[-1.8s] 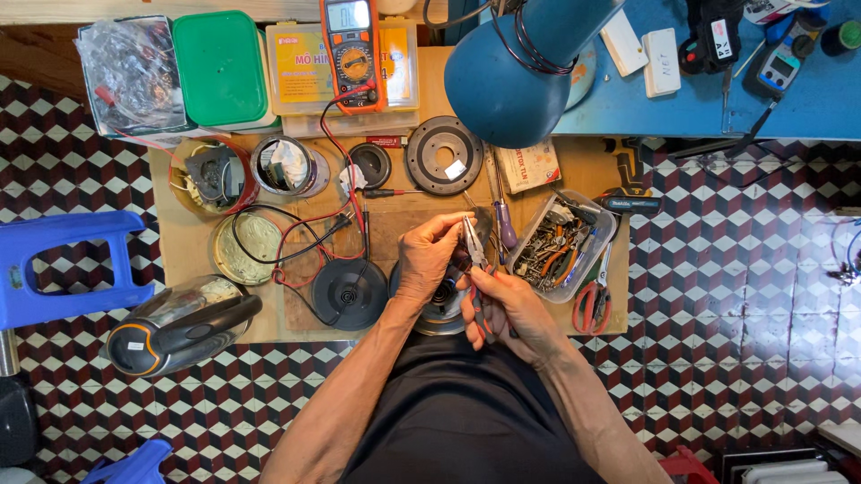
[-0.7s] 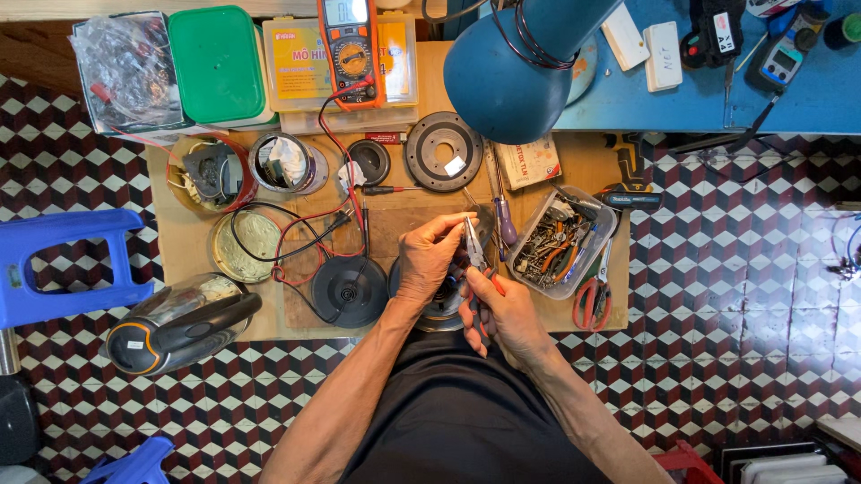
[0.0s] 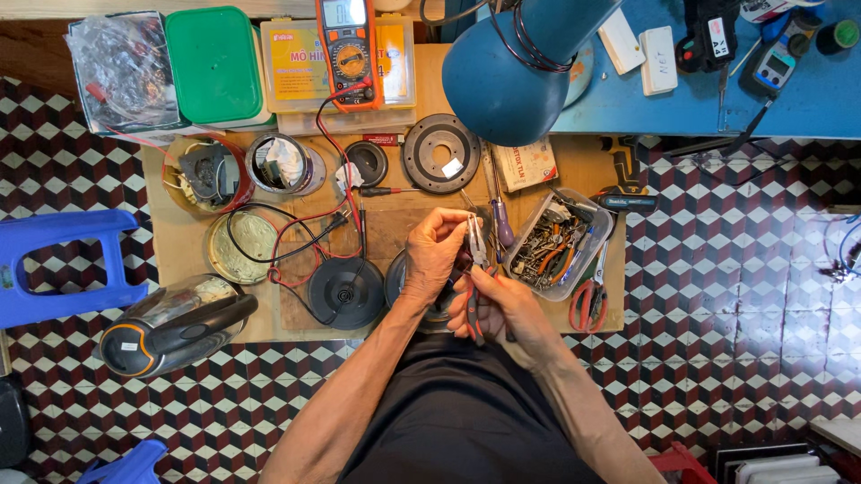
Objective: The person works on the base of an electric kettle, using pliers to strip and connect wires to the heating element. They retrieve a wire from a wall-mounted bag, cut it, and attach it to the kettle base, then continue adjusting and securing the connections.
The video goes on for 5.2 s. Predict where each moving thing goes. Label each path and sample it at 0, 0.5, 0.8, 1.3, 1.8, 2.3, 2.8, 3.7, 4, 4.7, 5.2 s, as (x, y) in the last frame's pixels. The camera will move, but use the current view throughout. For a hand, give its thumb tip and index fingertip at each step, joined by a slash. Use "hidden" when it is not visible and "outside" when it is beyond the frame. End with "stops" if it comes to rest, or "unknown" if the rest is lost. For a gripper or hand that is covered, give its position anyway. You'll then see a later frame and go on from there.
red-handled needle-nose pliers: (478, 261) (509, 242) (511, 240) (518, 230) (519, 226) (520, 228) (521, 228) hidden hidden hidden hidden
upturned steel kettle with exposed heating plate: (433, 289) (433, 289) (433, 289) (433, 289) (433, 289) (433, 289) (433, 289) (433, 289) (433, 289) (428, 282) (414, 259)
red and black kettle wires with terminals: (467, 222) (458, 257) (456, 257) (459, 255) (459, 255) (461, 255) (462, 256) (445, 239) (431, 234) (447, 257) (448, 246)
left hand: (468, 223)/(471, 216) (465, 220)/(473, 215) (463, 220)/(471, 218) (468, 224)/(477, 219) (467, 228)/(472, 216) (470, 236)/(473, 221) (472, 237)/(475, 221) (438, 218)/(441, 215) (420, 230)/(420, 221) (388, 280)/(371, 259) (379, 228)/(382, 212)
right hand: (482, 270)/(462, 286) (520, 257)/(513, 233) (524, 254)/(515, 225) (535, 247)/(519, 212) (541, 227)/(546, 220) (522, 217)/(547, 219) (524, 217)/(552, 224) (503, 232)/(502, 225) (434, 228)/(430, 216) (437, 232)/(438, 230) (464, 218)/(456, 220)

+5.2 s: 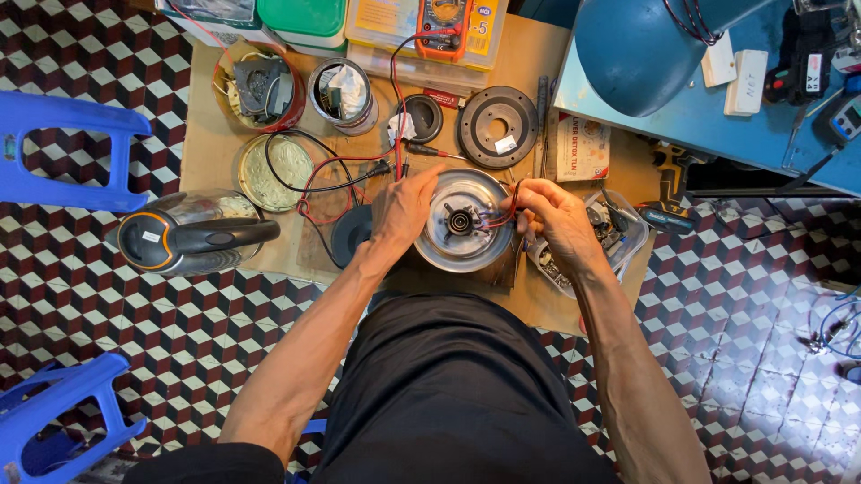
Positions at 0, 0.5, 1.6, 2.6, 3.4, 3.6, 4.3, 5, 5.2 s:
red and black kettle wires with terminals: (500, 216) (510, 218) (512, 217) (484, 230) (486, 234) (486, 233) (494, 223) (488, 217) (490, 213)
left hand: (436, 181)/(441, 166) (445, 174)/(441, 148) (490, 214)/(488, 209) (460, 242)/(462, 240) (460, 244)/(463, 242) (464, 247)/(467, 242) (454, 242)/(450, 216) (461, 223)/(458, 189) (460, 222)/(458, 188)
right hand: (527, 191)/(516, 193) (536, 194)/(525, 198) (550, 191)/(534, 193) (497, 225)/(501, 215) (500, 224)/(506, 217) (499, 222)/(505, 216) (505, 212)/(502, 211) (487, 206)/(488, 209) (496, 209)/(490, 210)

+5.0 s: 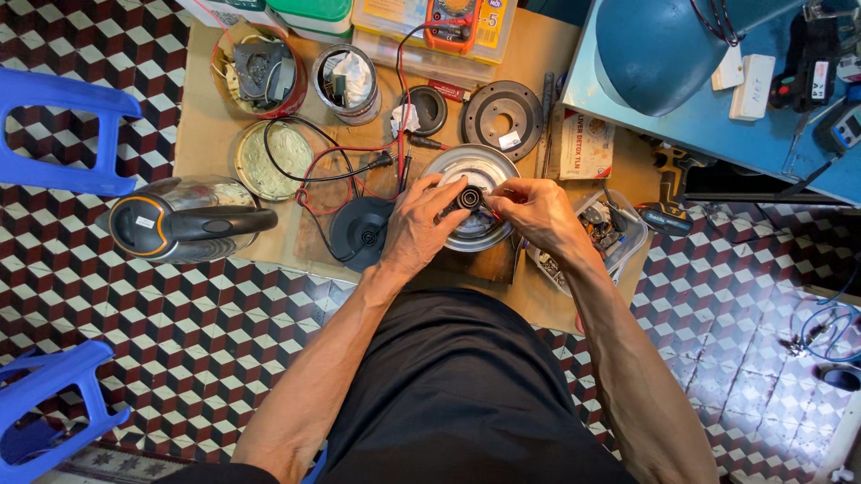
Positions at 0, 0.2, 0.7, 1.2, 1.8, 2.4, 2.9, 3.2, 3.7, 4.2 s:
red and black kettle wires with terminals: (494, 210) (496, 206) (494, 207) (495, 207) (500, 204) (497, 215) (501, 220) (497, 228) (505, 226) (506, 217)
left hand: (466, 215)/(465, 179) (466, 213)/(465, 178) (465, 211)/(464, 176) (472, 211)/(472, 195) (488, 209)/(490, 193) (480, 214)/(481, 207) (484, 230)/(480, 220) (485, 236)/(480, 227) (490, 233)/(472, 234) (487, 219)/(464, 192)
right hand: (494, 198)/(493, 201) (502, 201)/(496, 202) (495, 203)/(491, 204) (501, 198)/(494, 200) (512, 190)/(504, 186) (634, 301)/(641, 301) (579, 256)/(600, 231) (576, 224)/(578, 212) (517, 212)/(513, 205) (514, 198)/(507, 191)

